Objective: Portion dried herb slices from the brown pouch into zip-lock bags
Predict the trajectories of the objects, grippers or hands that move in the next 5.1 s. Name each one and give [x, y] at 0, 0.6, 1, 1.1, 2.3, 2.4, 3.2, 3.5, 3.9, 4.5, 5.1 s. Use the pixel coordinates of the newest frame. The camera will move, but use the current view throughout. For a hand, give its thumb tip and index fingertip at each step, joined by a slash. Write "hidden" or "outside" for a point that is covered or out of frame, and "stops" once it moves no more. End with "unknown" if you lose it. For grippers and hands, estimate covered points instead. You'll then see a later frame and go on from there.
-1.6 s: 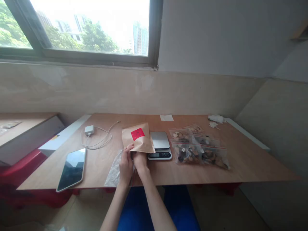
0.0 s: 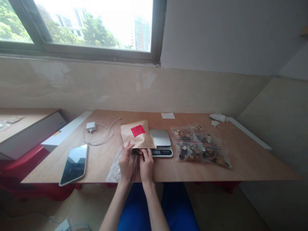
handful of dried herb slices: [140, 152] [158, 147] [159, 137] stops
dried herb slice: hidden hidden hidden hidden hidden hidden hidden hidden [152, 150] [164, 140] [164, 141]
right hand: [142, 154]/[138, 148] [156, 145]/[157, 140] [160, 134]/[158, 130] [161, 135]/[157, 130] [162, 140]/[160, 140] [163, 140]/[161, 141] [139, 156]/[130, 153] [139, 156]/[131, 154] [154, 152]/[153, 148] [167, 141]/[166, 141] [133, 154]/[128, 145]

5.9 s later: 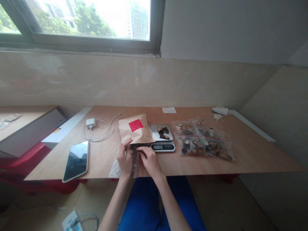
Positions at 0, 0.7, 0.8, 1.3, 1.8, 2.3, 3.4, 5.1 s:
dark-edged dried herb slices: hidden [155, 147] [159, 143] [158, 136] [155, 134] stops
left hand: [129, 145]/[132, 140] [126, 146]/[128, 141] [125, 146]/[127, 140] [125, 145]/[127, 140] [125, 146]/[127, 140] [125, 146]/[127, 141] [126, 145]/[128, 141] [121, 147]/[123, 142]
right hand: [142, 152]/[135, 150] [160, 153]/[159, 148] [163, 150]/[163, 144] [158, 137]/[153, 133] [166, 137]/[165, 132] [169, 139]/[168, 137] [157, 142]/[154, 139] [127, 144]/[123, 140]

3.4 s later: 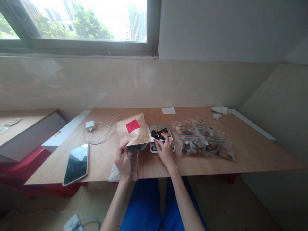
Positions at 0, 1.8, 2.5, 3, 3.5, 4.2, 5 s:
small dried herb slice: hidden hidden hidden [143, 153] [158, 128] [153, 128] [153, 128]
left hand: [126, 147]/[128, 142] [120, 149]/[123, 144] [121, 151]/[123, 147] [116, 153]/[117, 146] [118, 150]/[120, 144] stops
right hand: [157, 143]/[154, 140] [127, 146]/[122, 142] [129, 154]/[126, 152] [139, 154]/[139, 148] [158, 124]/[157, 122] [159, 121]/[157, 119] [169, 127]/[164, 125]

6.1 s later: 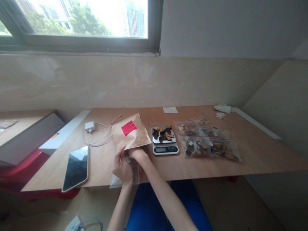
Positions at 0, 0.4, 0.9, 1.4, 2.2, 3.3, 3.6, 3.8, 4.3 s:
right hand: [119, 140]/[117, 139] [127, 148]/[124, 142] [134, 151]/[131, 147] [137, 152]/[135, 150] [160, 145]/[157, 144] [175, 153]/[170, 156] [176, 156]/[170, 160] [160, 160]/[150, 162] [125, 150]/[118, 147]

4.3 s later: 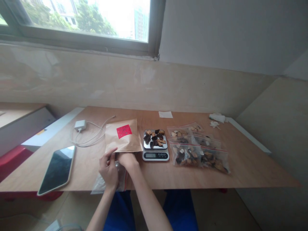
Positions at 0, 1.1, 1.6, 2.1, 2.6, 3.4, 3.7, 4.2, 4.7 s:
brown paper pouch with red label: [123, 137] [125, 136] [128, 134] [129, 132] [133, 117] [130, 115] stops
clear zip-lock bag: [108, 180] [108, 180] [108, 180] [112, 171] [122, 169] [139, 168] [141, 168] [135, 163] hidden
small dried herb piece: hidden [134, 167] [133, 144] hidden hidden hidden hidden hidden hidden
left hand: [114, 153]/[115, 149] [118, 151]/[119, 146] [122, 145]/[123, 140] [123, 142]/[123, 138] [115, 104]/[111, 103] [142, 157]/[142, 163] [143, 158]/[142, 165] [123, 150]/[124, 157] unknown
right hand: [113, 154]/[107, 150] [138, 170]/[133, 170] [136, 149]/[134, 143] [120, 173]/[130, 167] [136, 167]/[138, 161] [147, 161]/[140, 162] [146, 161]/[148, 156] [152, 158]/[152, 160] [164, 150]/[163, 147]

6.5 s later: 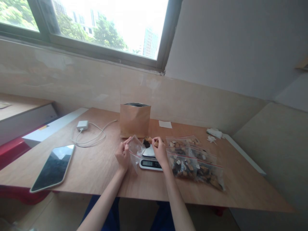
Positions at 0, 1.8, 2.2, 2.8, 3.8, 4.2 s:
handful of dried herb slices: [151, 142] [148, 142] [144, 137] [134, 148] stops
right hand: [153, 140]/[152, 141] [145, 143]/[146, 141] [140, 133]/[140, 136] [149, 136]/[146, 134] [148, 140]/[144, 138] [141, 149]/[145, 143]

